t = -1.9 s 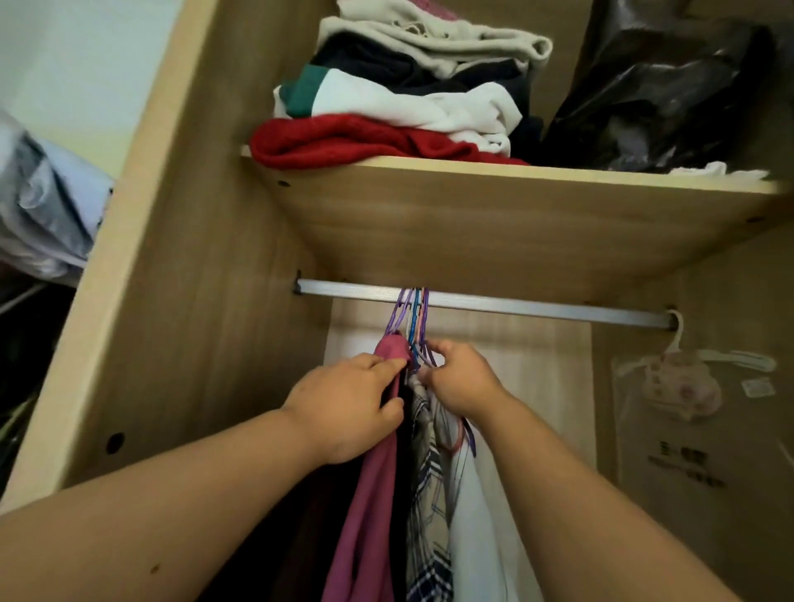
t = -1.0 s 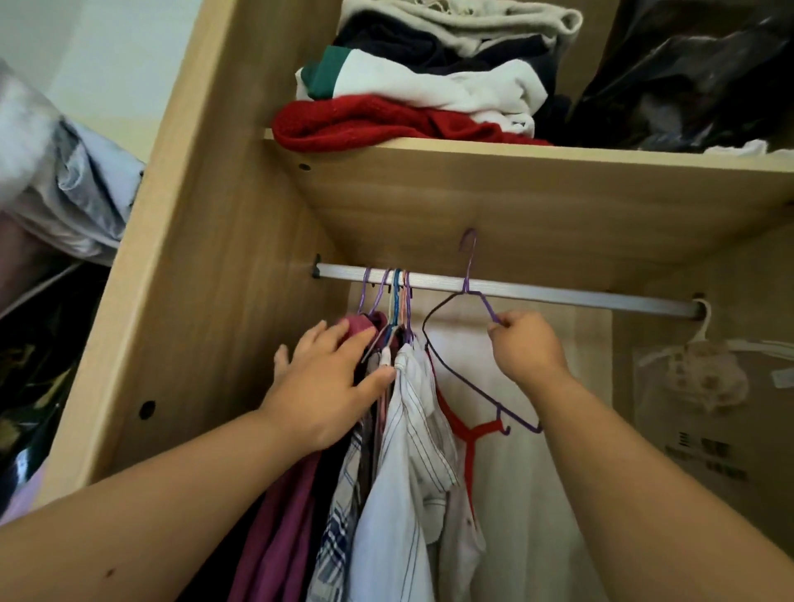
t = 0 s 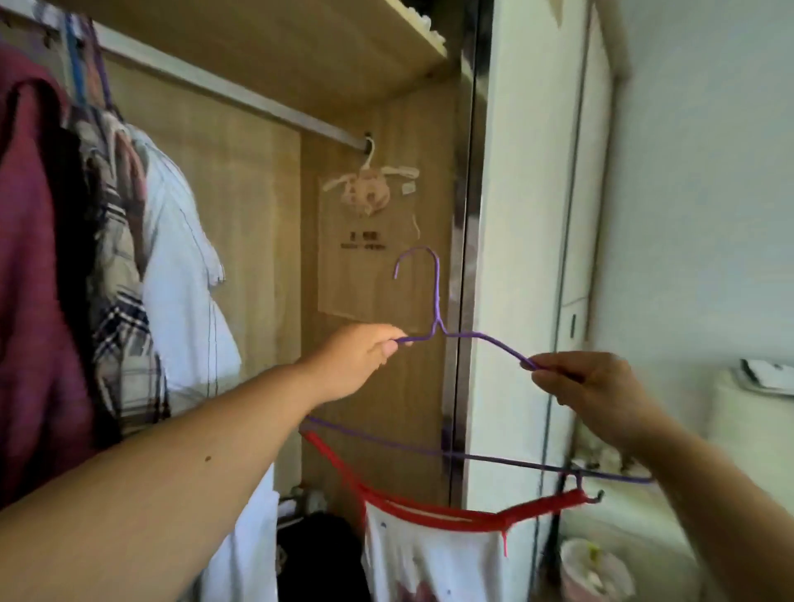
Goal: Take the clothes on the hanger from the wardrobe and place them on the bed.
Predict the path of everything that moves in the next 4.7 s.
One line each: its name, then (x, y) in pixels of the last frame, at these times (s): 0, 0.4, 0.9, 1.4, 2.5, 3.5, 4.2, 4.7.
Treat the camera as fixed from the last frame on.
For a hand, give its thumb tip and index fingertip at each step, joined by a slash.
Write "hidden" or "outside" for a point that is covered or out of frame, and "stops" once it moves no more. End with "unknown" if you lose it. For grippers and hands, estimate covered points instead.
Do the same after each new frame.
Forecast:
white camisole with red trim on purple hanger: (437, 528) outside hidden hidden hidden hidden hidden hidden
white button shirt on purple hanger: (192, 335) (192, 335) (192, 335) (192, 335) (192, 335) (192, 335) (192, 335) (239, 304)
left hand: (389, 343)/(405, 345) (566, 589)/outside unknown
right hand: (528, 372)/(518, 368) outside unknown

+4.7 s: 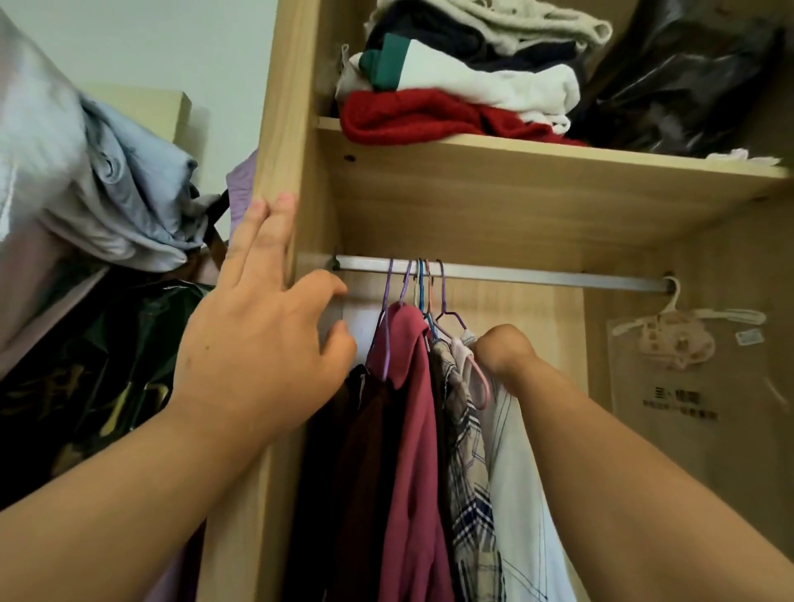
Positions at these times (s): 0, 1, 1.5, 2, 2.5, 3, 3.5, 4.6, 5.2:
white button shirt on purple hanger: (519, 496) outside hidden hidden hidden hidden hidden hidden hidden
left hand: (336, 328)/(335, 301) (538, 518)/(545, 421) outside unknown
right hand: (477, 345)/(485, 363) outside unknown

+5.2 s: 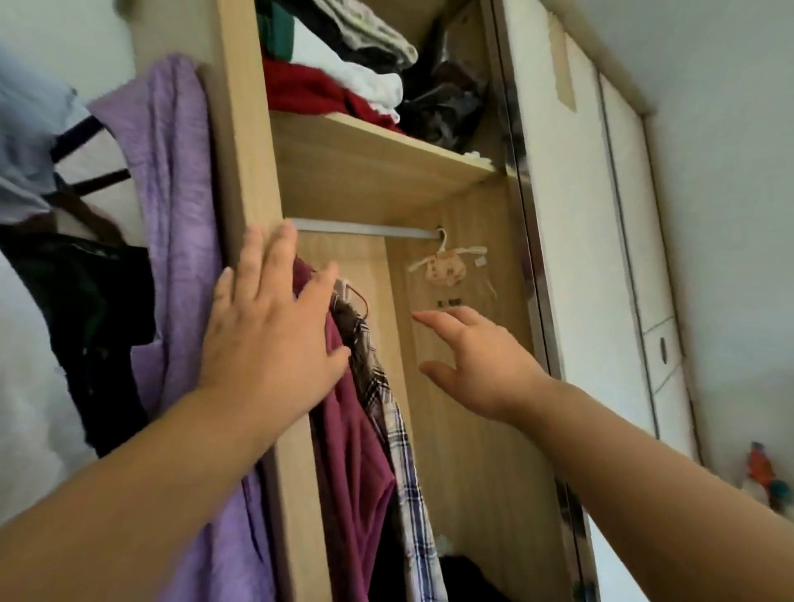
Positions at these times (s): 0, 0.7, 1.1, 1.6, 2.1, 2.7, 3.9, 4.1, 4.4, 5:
white tank top on pink hanger: (344, 294) (341, 293) (354, 307) (381, 333) (410, 355) outside hidden hidden hidden hidden
left hand: (347, 344)/(330, 253) (322, 249)/(267, 172) (317, 243)/(260, 161) (310, 252)/(260, 170) (316, 252)/(264, 174) (464, 442)/(458, 384) unknown
right hand: (417, 359)/(410, 301) (339, 280)/(342, 272) (346, 267)/(354, 282) (377, 239)/(380, 252) (438, 248)/(435, 260) (650, 444)/(659, 474) unknown

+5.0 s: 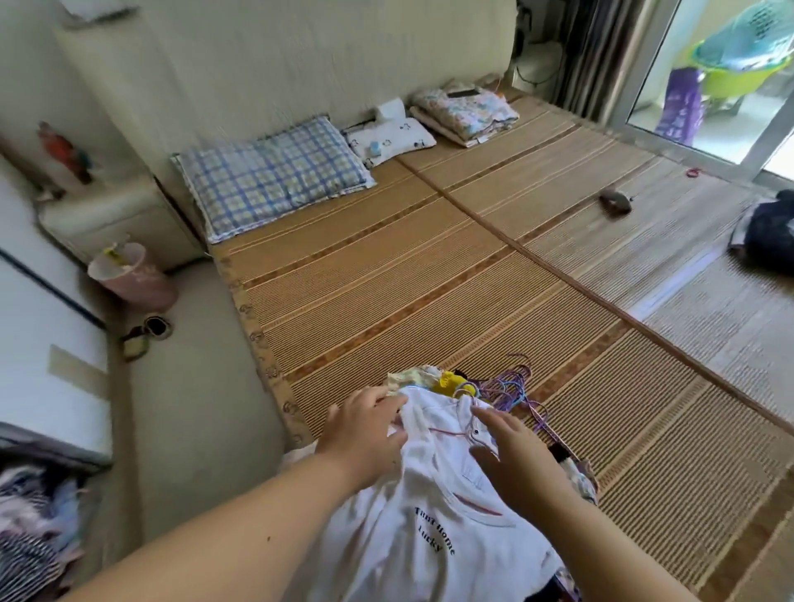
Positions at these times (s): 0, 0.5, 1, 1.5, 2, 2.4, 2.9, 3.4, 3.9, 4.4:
left hand: (403, 425)/(407, 389) outside unknown
right hand: (469, 442)/(469, 398) outside unknown

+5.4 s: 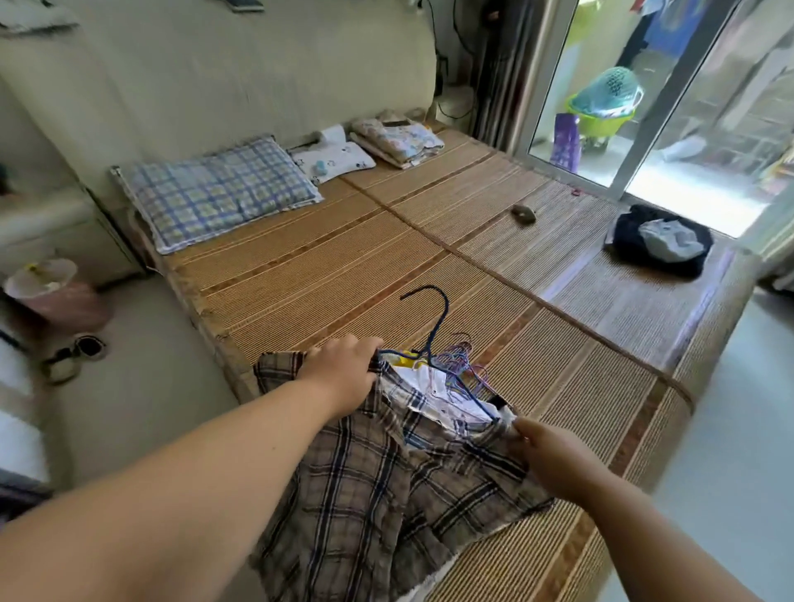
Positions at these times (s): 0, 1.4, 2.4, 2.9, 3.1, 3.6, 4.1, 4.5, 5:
left hand: (375, 367)/(378, 333) outside unknown
right hand: (503, 439)/(501, 444) outside unknown

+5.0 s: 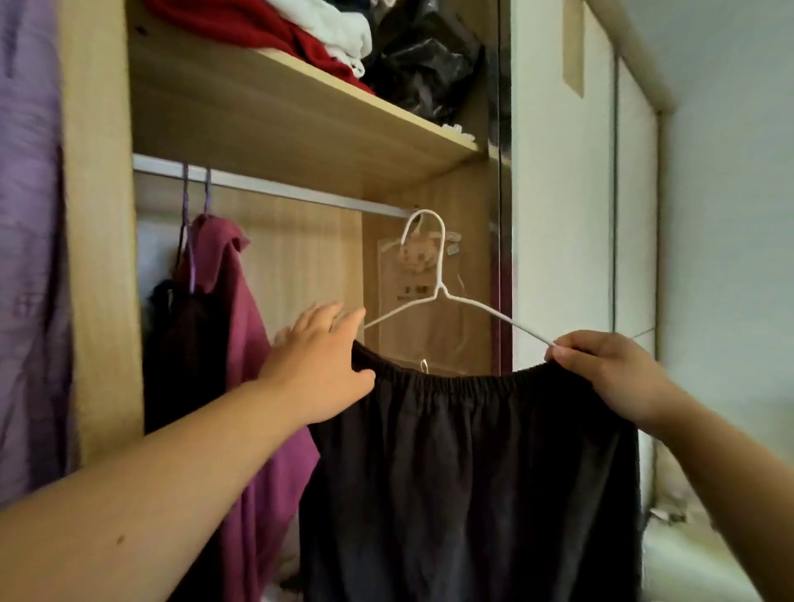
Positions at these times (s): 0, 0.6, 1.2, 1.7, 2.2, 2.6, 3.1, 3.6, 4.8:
black skirt on white hanger: (471, 484) outside hidden hidden hidden hidden hidden hidden hidden
magenta shirt on purple hanger: (254, 372) (254, 372) (254, 372) (254, 372) (254, 372) (254, 372) (254, 372) (254, 372) (241, 359)
left hand: (372, 366)/(360, 297) (434, 500)/(455, 514) unknown
right hand: (550, 350)/(546, 372) outside unknown

